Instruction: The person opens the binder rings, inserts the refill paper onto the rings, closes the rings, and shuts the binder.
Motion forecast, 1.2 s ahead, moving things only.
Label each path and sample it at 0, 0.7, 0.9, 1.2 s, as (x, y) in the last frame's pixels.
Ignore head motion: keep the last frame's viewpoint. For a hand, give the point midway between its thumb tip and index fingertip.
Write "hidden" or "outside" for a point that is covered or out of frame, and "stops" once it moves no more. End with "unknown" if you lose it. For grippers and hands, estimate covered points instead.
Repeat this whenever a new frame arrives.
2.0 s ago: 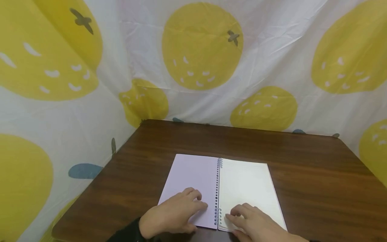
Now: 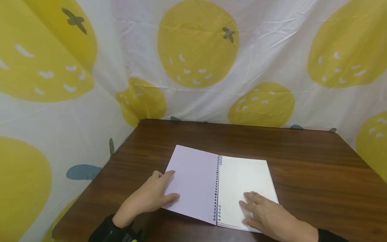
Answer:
lavender ring binder notebook: (217, 189) (219, 188) (221, 187) (226, 188)
left hand: (176, 179) (182, 158) (195, 156) (210, 154)
right hand: (234, 205) (236, 204) (236, 198) (235, 177)

